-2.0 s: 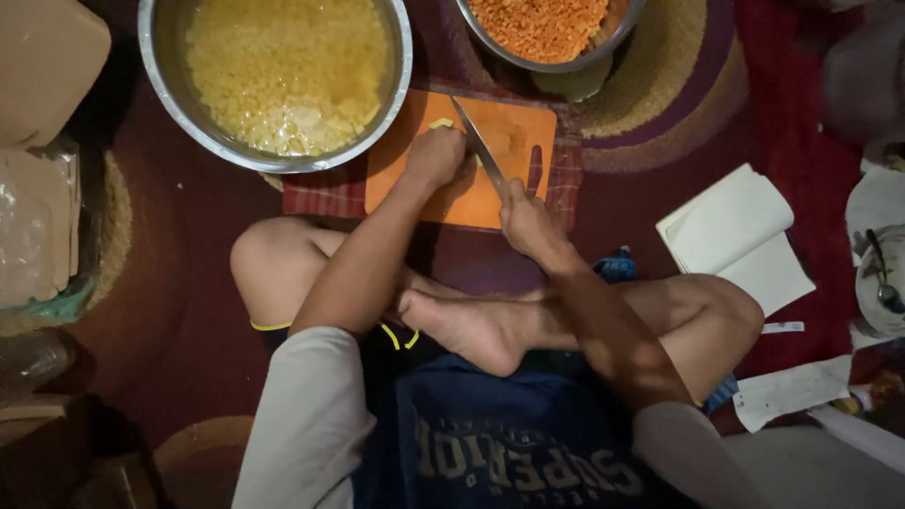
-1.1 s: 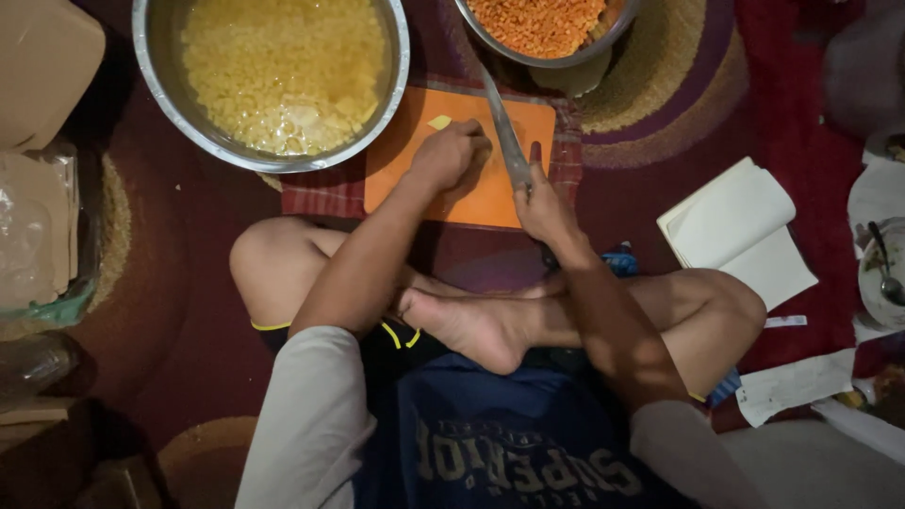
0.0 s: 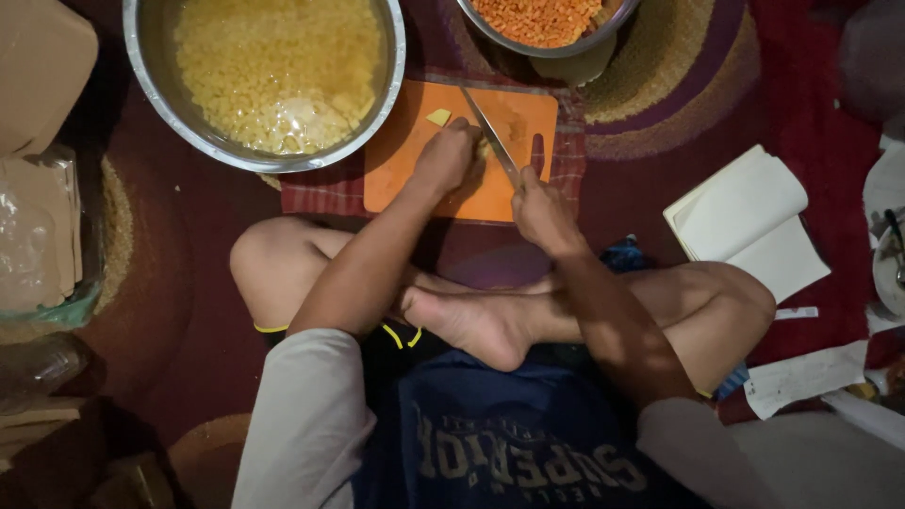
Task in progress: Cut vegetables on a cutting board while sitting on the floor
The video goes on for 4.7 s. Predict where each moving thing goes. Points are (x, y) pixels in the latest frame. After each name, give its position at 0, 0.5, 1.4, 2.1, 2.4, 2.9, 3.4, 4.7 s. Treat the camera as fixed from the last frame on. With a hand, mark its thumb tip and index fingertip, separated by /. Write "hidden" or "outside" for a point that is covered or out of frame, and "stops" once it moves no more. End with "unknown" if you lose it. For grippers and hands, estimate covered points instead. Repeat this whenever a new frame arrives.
left hand: (481, 162)/(479, 144) (482, 154)/(480, 141) (477, 160)/(474, 142) (475, 146)/(469, 141) (475, 160)/(475, 145) (469, 151)/(471, 148) (488, 148)/(489, 138) (491, 145)/(489, 113)
right hand: (520, 196)/(523, 191) (521, 199)/(527, 192) (519, 192)/(522, 189) (513, 188)/(518, 179) (514, 195)/(521, 186) (499, 197)/(507, 177) (527, 195)/(532, 188) (509, 184)/(506, 192)

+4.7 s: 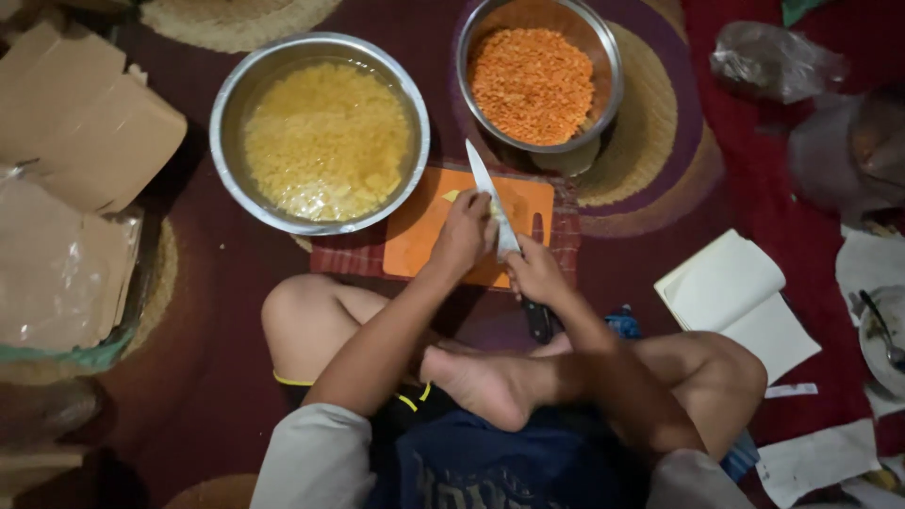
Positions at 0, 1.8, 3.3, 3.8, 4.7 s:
kitchen knife with black handle: (505, 233) (591, 248) (534, 250) (512, 246) (508, 244)
yellow potato slice: (451, 195) (451, 195) hidden (494, 234) (493, 235)
left hand: (491, 221)/(490, 196) (371, 166)/(360, 188) (474, 234)/(473, 236) (490, 238)/(486, 234) (488, 238)/(484, 233)
right hand: (507, 254)/(504, 260) (595, 273)/(597, 276) (545, 274)/(551, 269) (530, 277)/(535, 272) (526, 270)/(527, 262)

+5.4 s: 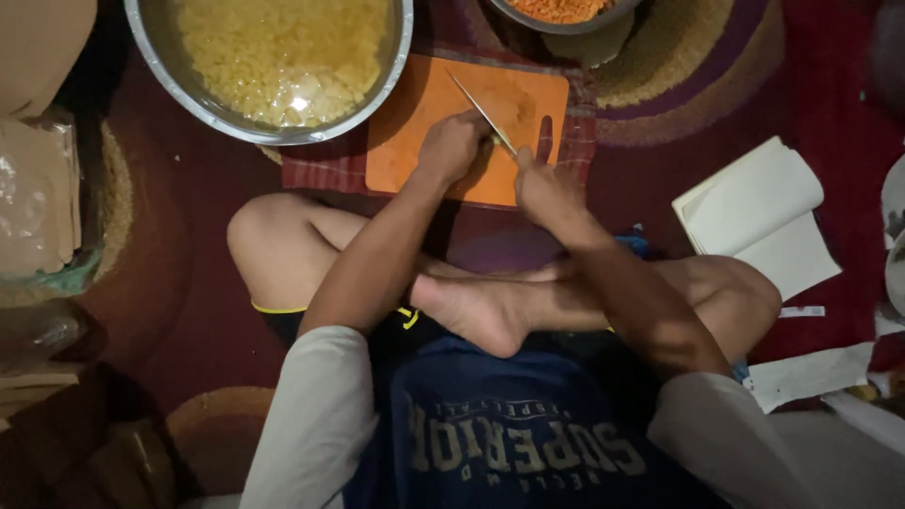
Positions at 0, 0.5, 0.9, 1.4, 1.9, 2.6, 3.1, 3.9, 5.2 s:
kitchen knife with black handle: (505, 141) (506, 138) (504, 133) (523, 128) (530, 134) (520, 134) (509, 128) (512, 121) (514, 122)
left hand: (488, 132)/(488, 138) (489, 133)/(490, 135) (493, 137)/(489, 137) (496, 137)/(491, 128) (490, 144)/(485, 131) (492, 141)/(495, 132) (498, 148)/(493, 130) (497, 143)/(490, 130) (510, 156)/(510, 124)
right hand: (521, 170)/(523, 163) (523, 171)/(531, 162) (519, 172)/(530, 162) (529, 166)/(540, 130) (533, 167)/(542, 144) (526, 167)/(536, 160) (518, 166)/(525, 158) (520, 155)/(525, 140) (526, 145)/(526, 155)

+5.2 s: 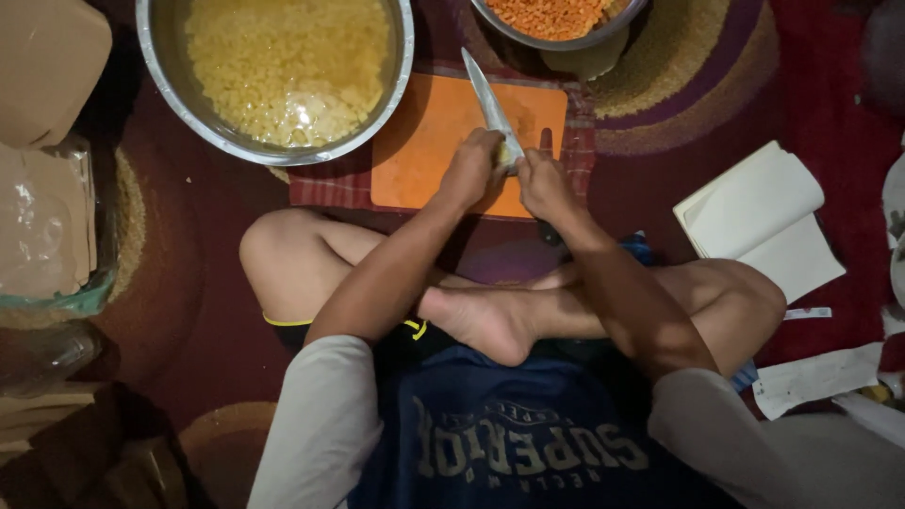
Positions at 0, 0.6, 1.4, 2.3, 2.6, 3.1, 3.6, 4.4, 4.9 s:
kitchen knife with black handle: (508, 139) (396, 55) (569, 158) (529, 141) stops
yellow potato slice: (503, 154) (391, 62) hidden hidden hidden hidden hidden hidden hidden
left hand: (505, 171)/(504, 140) (411, 85)/(397, 56) (518, 165)/(521, 150) (320, 108)/(327, 71) (330, 127)/(325, 109) (350, 122)/(347, 112) (346, 120)/(350, 106) (347, 108)/(347, 100) (343, 89)/(339, 92)
right hand: (520, 160)/(521, 169) (423, 86)/(425, 98) (587, 181)/(583, 176) (545, 179)/(549, 156) stops

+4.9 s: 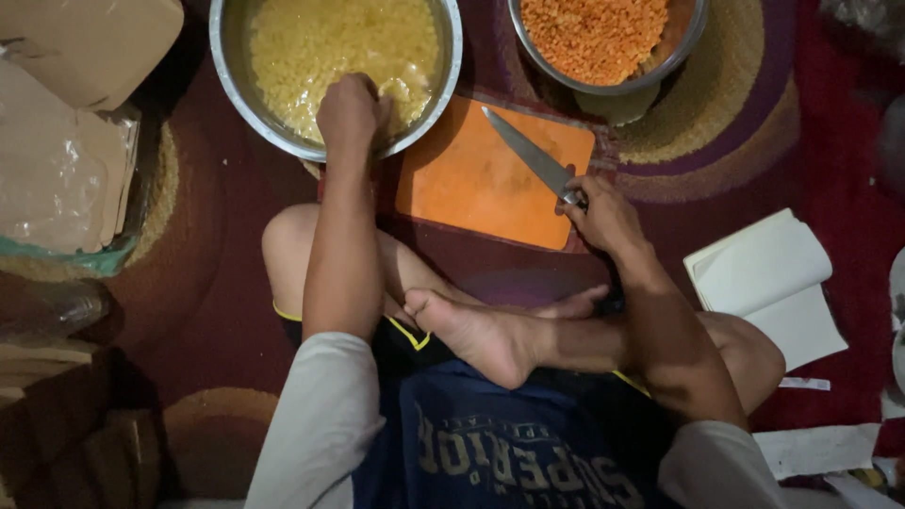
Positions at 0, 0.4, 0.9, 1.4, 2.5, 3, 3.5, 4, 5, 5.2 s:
left hand: (382, 101)/(377, 103) (380, 106)/(383, 102) (357, 108)/(367, 106) (467, 153)/(472, 146) (402, 93)/(414, 80) (411, 87)/(422, 82) (485, 150)/(478, 146) (430, 75)/(432, 75) (475, 157)/(473, 154) (438, 109)/(443, 111)

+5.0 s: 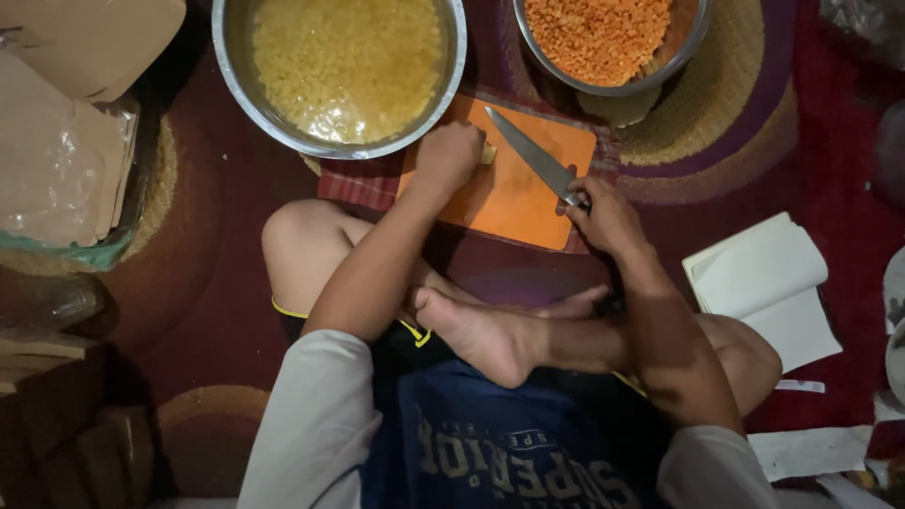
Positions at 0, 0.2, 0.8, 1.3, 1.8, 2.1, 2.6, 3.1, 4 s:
left hand: (477, 155)/(476, 152) (442, 106)/(447, 108) (415, 99)/(414, 98) (382, 98)/(388, 84) (470, 128)/(479, 137) (474, 150)/(477, 148) (390, 134)/(390, 130) (399, 98)/(397, 64) (368, 104)/(375, 87)

